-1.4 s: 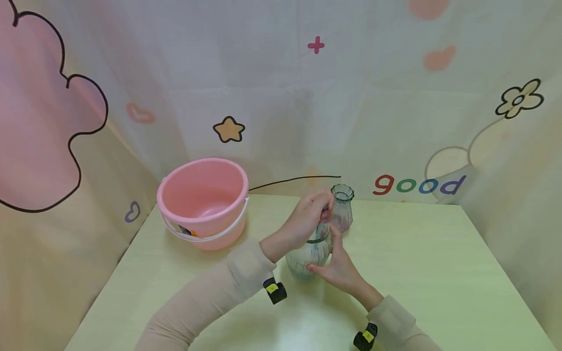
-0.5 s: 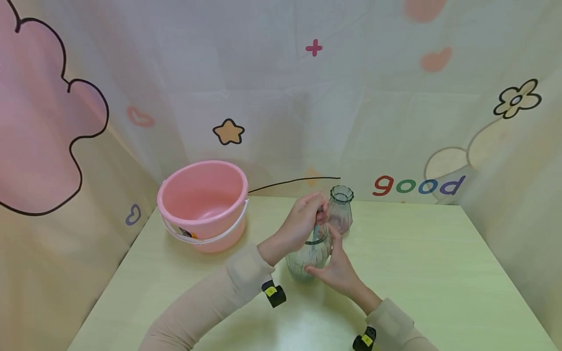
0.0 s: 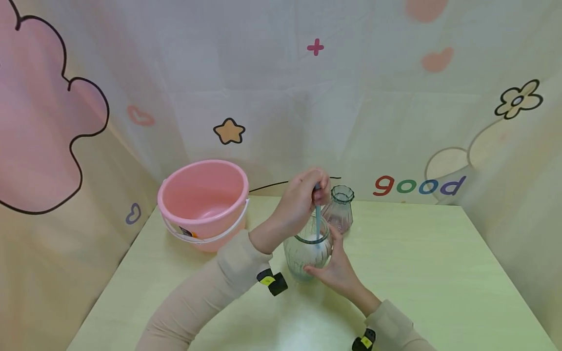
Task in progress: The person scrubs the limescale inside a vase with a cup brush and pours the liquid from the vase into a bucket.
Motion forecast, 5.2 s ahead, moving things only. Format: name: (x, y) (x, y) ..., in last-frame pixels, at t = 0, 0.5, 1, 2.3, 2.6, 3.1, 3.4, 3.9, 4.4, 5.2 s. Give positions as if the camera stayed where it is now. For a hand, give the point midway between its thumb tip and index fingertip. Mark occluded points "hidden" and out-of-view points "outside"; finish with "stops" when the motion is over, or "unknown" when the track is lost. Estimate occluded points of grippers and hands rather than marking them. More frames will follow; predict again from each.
blue-handled cup brush: (318, 224) (317, 220) (315, 233) (313, 237) (315, 226) (317, 217) (317, 222) (315, 235) (315, 239) (316, 221)
left hand: (322, 183) (318, 178) (320, 192) (319, 200) (319, 187) (321, 176) (319, 180) (324, 199) (323, 203) (322, 180)

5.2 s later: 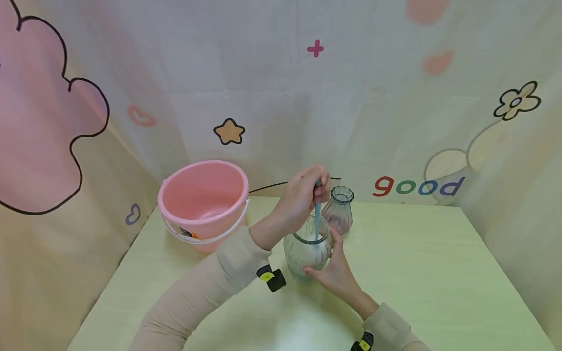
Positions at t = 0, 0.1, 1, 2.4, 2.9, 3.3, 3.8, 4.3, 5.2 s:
blue-handled cup brush: (317, 221) (318, 217) (314, 236) (315, 228) (316, 218) (317, 224) (316, 235) (315, 241) (316, 223)
left hand: (322, 180) (323, 178) (320, 197) (320, 188) (322, 173) (323, 180) (323, 196) (324, 204) (321, 181)

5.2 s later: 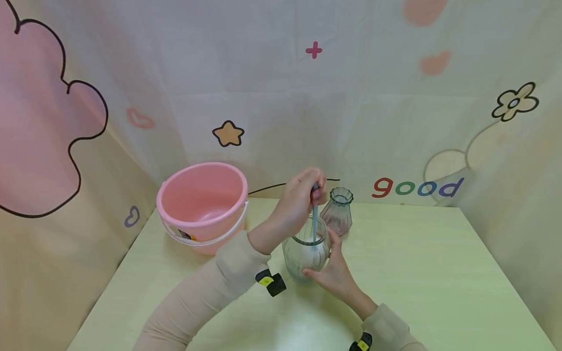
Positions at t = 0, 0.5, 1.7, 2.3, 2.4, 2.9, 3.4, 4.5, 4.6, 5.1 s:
blue-handled cup brush: (314, 224) (315, 223) (312, 241) (311, 238) (312, 236) (314, 220) (315, 225) (314, 242) (314, 242) (312, 233)
left hand: (319, 182) (318, 180) (320, 205) (319, 200) (320, 197) (319, 179) (320, 182) (321, 205) (321, 205) (318, 192)

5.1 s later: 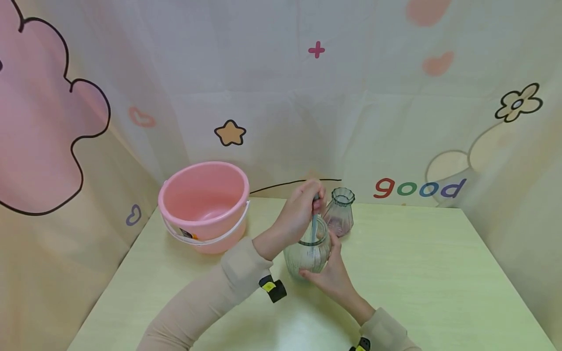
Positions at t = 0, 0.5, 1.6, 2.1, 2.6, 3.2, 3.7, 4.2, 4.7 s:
blue-handled cup brush: (313, 233) (318, 219) (313, 241) (314, 242) (317, 231) (317, 221) (314, 233) (313, 241) (313, 242)
left hand: (320, 192) (322, 175) (321, 206) (323, 206) (323, 193) (320, 178) (320, 191) (320, 204) (323, 206)

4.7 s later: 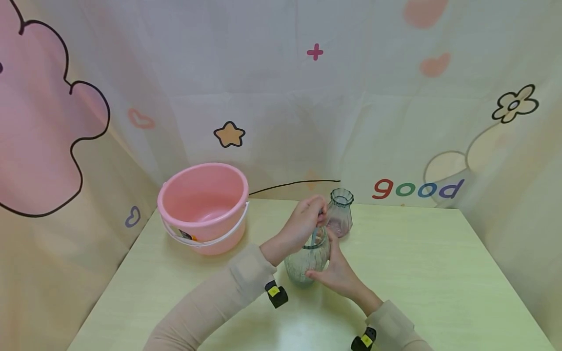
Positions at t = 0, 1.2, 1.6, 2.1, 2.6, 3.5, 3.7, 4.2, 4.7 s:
blue-handled cup brush: (313, 243) (315, 225) (313, 234) (312, 243) (313, 244) (313, 222) (312, 225) (310, 238) (308, 241)
left hand: (322, 206) (319, 184) (318, 193) (320, 208) (322, 209) (317, 180) (315, 183) (316, 199) (317, 205)

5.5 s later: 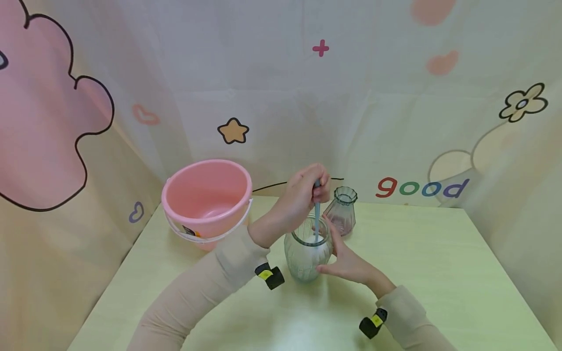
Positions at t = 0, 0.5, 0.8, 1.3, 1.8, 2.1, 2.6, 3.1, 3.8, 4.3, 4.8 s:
blue-handled cup brush: (317, 220) (321, 222) (320, 229) (315, 239) (317, 235) (320, 227) (321, 217) (317, 231) (314, 239) (317, 229) (318, 216)
left hand: (321, 181) (327, 181) (328, 189) (323, 205) (325, 198) (327, 188) (325, 177) (321, 192) (323, 203) (322, 188) (320, 174)

